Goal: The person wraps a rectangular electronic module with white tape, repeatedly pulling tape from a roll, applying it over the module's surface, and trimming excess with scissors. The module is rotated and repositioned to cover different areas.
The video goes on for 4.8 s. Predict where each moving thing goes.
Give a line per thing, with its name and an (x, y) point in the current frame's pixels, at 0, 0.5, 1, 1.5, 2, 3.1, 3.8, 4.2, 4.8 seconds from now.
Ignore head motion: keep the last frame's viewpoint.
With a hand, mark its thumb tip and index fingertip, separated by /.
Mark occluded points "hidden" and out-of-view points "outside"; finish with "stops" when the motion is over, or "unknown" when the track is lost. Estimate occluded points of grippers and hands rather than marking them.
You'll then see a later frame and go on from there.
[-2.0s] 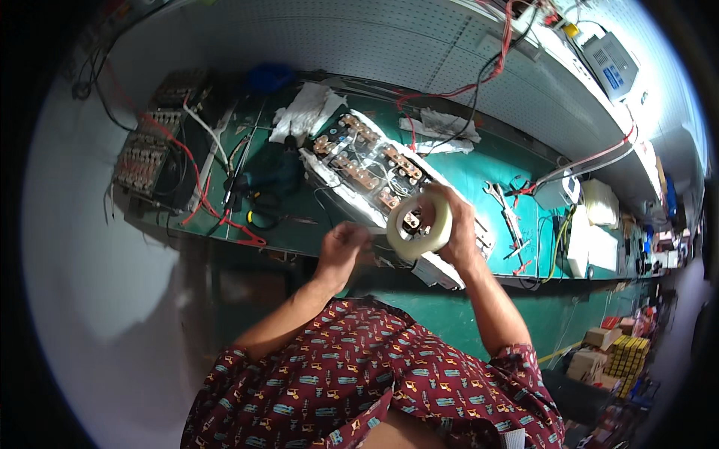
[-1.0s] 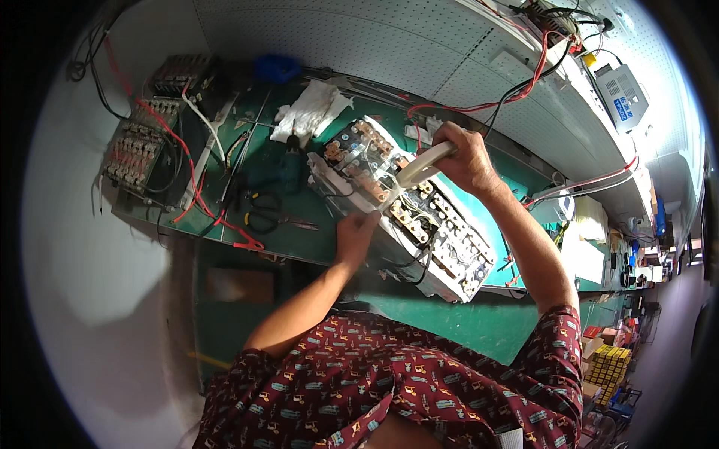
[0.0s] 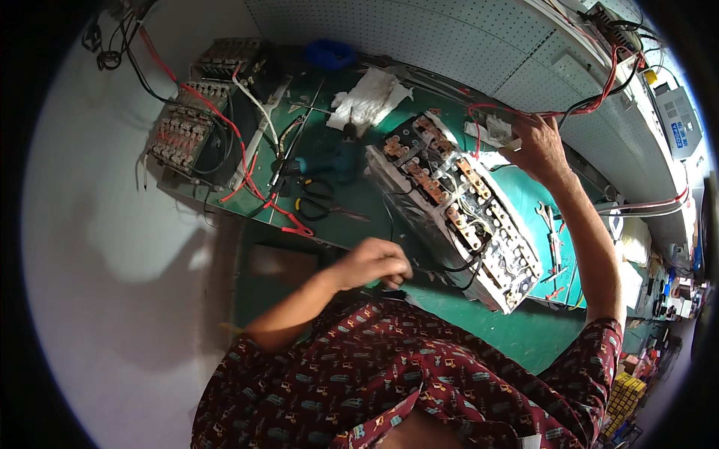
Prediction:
roll of translucent white tape: (511, 147) (507, 153) (506, 148) (504, 150) (568, 156) (540, 311) (548, 306) (552, 285) (572, 263)
black and yellow scissors: (325, 204) (317, 213) (307, 175) (411, 149) (365, 163) (324, 211) stops
left hand: (400, 248)/(401, 255) (302, 213)/(310, 203) (287, 184)/(306, 161) (395, 153)/(412, 147) (348, 176)/(368, 161) (438, 195)/(437, 189) (438, 185)/(435, 164) (507, 241)/(498, 243) (494, 185)/(485, 185)
right hand: (505, 150)/(513, 136) (501, 154)/(512, 138) (502, 151)/(512, 140) (502, 150)/(510, 142) (560, 154)/(575, 150) (530, 314)/(550, 317) (538, 311)/(553, 310) (548, 287)/(553, 284) (573, 263)/(566, 244)

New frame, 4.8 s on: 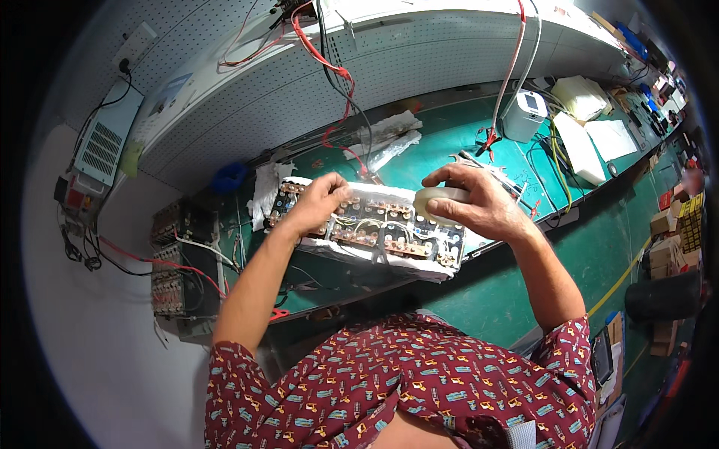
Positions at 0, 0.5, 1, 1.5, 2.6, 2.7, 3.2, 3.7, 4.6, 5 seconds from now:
roll of translucent white tape: (442, 202) (352, 234) (344, 257) (339, 299) (345, 305) (344, 303) (335, 294) (330, 286) (394, 331) (396, 341)
black and yellow scissors: (285, 291) (285, 291) (285, 291) (285, 291) (291, 289) (290, 289) (244, 257) (326, 173) (279, 287) (282, 284)
left hand: (351, 189)/(349, 194) (372, 175)/(374, 176) (385, 195)/(383, 194) (385, 196)/(374, 200) (282, 297)/(284, 281) (282, 296)/(284, 280) (234, 259)/(244, 240) (326, 185)/(334, 172) (286, 290)/(286, 279) (361, 207)/(369, 187)
right hand: (428, 206)/(430, 188) (349, 237)/(361, 210) (340, 242)/(359, 232) (341, 274)/(347, 264) (350, 274)/(351, 276) (349, 272)/(351, 275) (341, 262)/(342, 266) (338, 251)/(338, 257) (425, 324)/(426, 310) (426, 335)/(429, 323)

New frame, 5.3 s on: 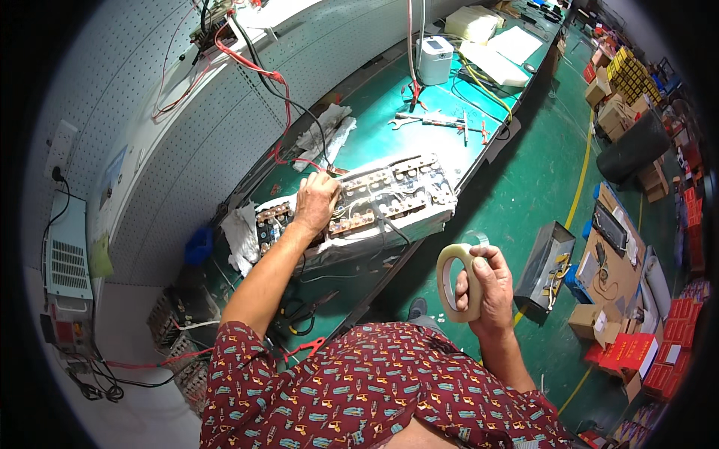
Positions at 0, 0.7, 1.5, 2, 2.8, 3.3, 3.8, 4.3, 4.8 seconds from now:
roll of translucent white tape: (458, 283) (434, 273) (437, 308) (501, 251) (460, 187) (421, 157) (411, 149) (401, 148) (418, 146)
left hand: (340, 193)/(337, 189) (355, 223)/(363, 218) (418, 276)/(429, 275) (437, 262)/(443, 260) (437, 245)/(438, 245) (423, 218)/(423, 224) (429, 219)/(436, 220) (423, 206)/(433, 218) (383, 281)/(386, 285)
right hand: (479, 260)/(474, 251) (443, 280)/(434, 271) (440, 316)/(431, 311) (499, 262)/(488, 254) (466, 189)/(467, 181) (429, 158)/(431, 153) (420, 160)/(417, 146) (406, 159)/(402, 148) (415, 160)/(407, 139)

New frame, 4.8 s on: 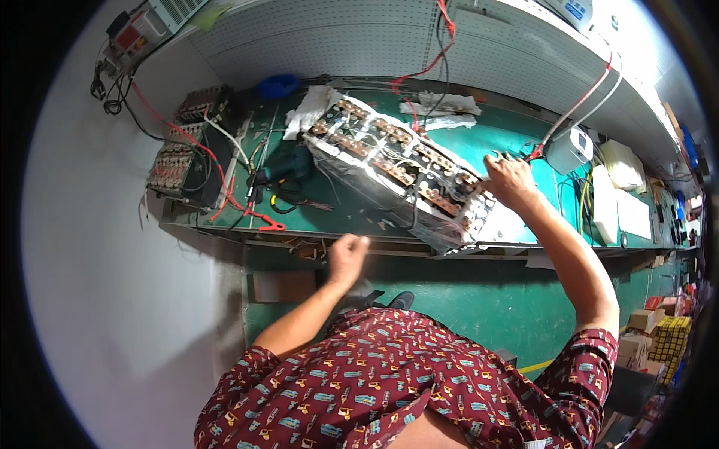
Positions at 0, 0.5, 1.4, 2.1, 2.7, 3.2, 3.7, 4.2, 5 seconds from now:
roll of translucent white tape: (493, 180) (496, 183) (493, 170) (485, 166) (544, 182) (493, 179) (502, 181) (503, 189) (457, 223)
black and yellow scissors: (293, 200) (292, 206) (336, 229) (422, 171) (361, 95) (285, 230) (288, 233) (292, 214) (289, 203)
left hand: (366, 239)/(365, 243) (280, 204)/(282, 198) (309, 233)/(326, 211) (414, 167)/(411, 160) (358, 114)/(355, 99) (294, 238)/(286, 236) (296, 239)/(287, 238) (299, 222)/(287, 218) (403, 224)/(394, 216)
right hand: (481, 185)/(491, 166) (492, 194)/(501, 177) (478, 181)/(489, 167) (481, 171)/(481, 164) (541, 181)/(544, 156) (467, 210)/(470, 203) (466, 208)/(473, 191) (487, 212)/(485, 182) (469, 224)/(455, 214)

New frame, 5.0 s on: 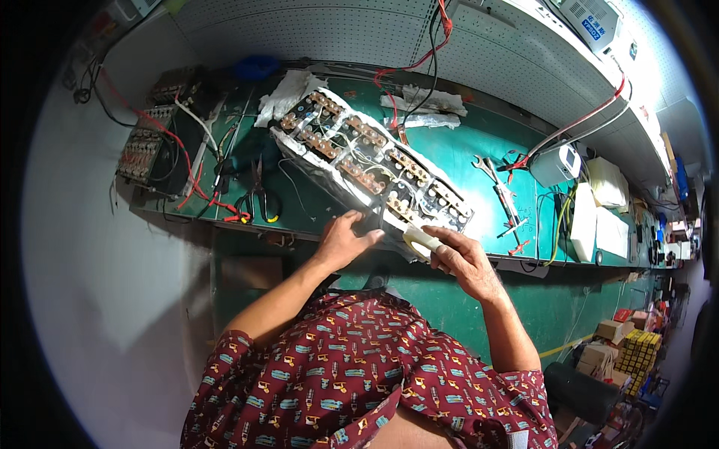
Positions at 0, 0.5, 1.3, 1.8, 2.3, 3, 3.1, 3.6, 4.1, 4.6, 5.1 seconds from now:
roll of translucent white tape: (427, 242) (420, 244) (421, 196) (409, 196) (405, 190) (436, 136) (447, 141) (447, 150) (461, 152) (450, 153) (464, 134)
left hand: (371, 230)/(363, 220) (397, 196)/(398, 196) (371, 221)/(373, 225) (378, 205)/(381, 186) (378, 209)/(379, 211) (364, 216)/(359, 222) (364, 218)/(355, 226) (382, 207)/(371, 224) (384, 204)/(378, 193) (274, 215)/(264, 215) (260, 209)/(247, 211)
right hand: (439, 246)/(426, 231) (436, 252)/(419, 232) (415, 185)/(405, 146) (408, 196)/(395, 149) (396, 191)/(382, 157) (417, 169)/(410, 164) (422, 171)/(416, 167) (437, 181)/(422, 184) (426, 174)/(431, 170) (438, 165)/(441, 161) (445, 159)/(445, 157)

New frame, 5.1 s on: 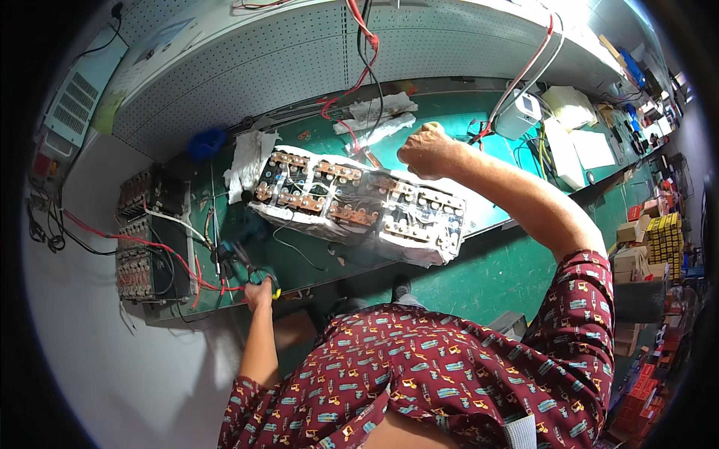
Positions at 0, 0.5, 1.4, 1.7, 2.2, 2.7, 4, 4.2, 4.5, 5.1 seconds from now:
roll of translucent white tape: (427, 135) (416, 135) (452, 144) (473, 195) stops
black and yellow scissors: (255, 273) (295, 206) (349, 185) (355, 175) (252, 257) (254, 289) (258, 260) stops
left hand: (268, 275)/(258, 281) (276, 228)/(280, 194) (328, 190)/(331, 181) (328, 184)/(328, 172) (268, 252)/(263, 240) (264, 289)/(259, 290) (381, 258)/(365, 253) (379, 242)/(371, 252) (378, 245)/(370, 256) (382, 258)/(370, 264)
right hand: (419, 166)/(418, 163) (409, 167)/(407, 157) (448, 157)/(445, 148) (468, 187)/(472, 175) (390, 204)/(404, 188) (400, 203)/(401, 187) (402, 208)/(403, 204) (401, 205)/(402, 201) (399, 205)/(401, 200) (399, 214)/(398, 204)

